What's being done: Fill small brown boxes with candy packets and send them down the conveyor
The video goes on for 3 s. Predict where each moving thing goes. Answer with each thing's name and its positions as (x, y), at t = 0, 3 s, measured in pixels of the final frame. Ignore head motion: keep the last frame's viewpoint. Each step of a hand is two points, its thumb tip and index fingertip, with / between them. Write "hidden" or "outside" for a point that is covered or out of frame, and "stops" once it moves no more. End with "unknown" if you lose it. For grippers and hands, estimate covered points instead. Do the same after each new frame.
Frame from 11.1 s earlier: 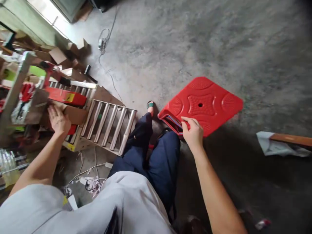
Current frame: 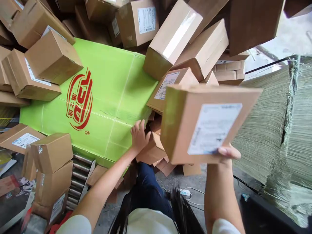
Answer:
large green cardboard sheet with red logo: (100, 98) (121, 90)
left hand: (151, 132)/(145, 120) (146, 124)/(153, 116)
right hand: (206, 154)/(215, 115) (145, 131)/(142, 129)

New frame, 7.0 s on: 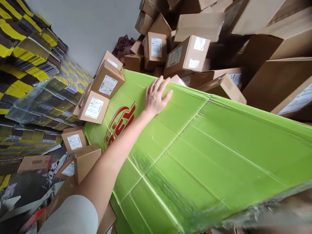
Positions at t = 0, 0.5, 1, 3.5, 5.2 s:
large green cardboard sheet with red logo: (171, 150) (158, 148) (159, 147) (139, 125) (135, 126)
left hand: (173, 91)/(171, 79) (131, 127)/(127, 118) (122, 143)/(116, 135) (122, 144)/(118, 137) (120, 145)/(115, 136)

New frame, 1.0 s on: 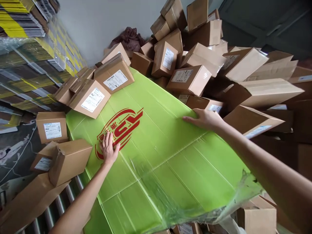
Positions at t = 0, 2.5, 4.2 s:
large green cardboard sheet with red logo: (158, 153) (140, 128) (133, 127)
right hand: (181, 116)/(189, 117) (138, 69)/(140, 75) unknown

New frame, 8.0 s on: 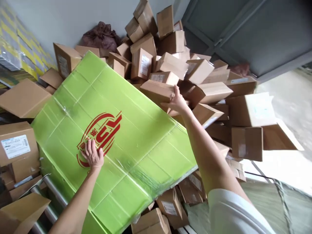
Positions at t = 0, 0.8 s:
large green cardboard sheet with red logo: (112, 140) (117, 151)

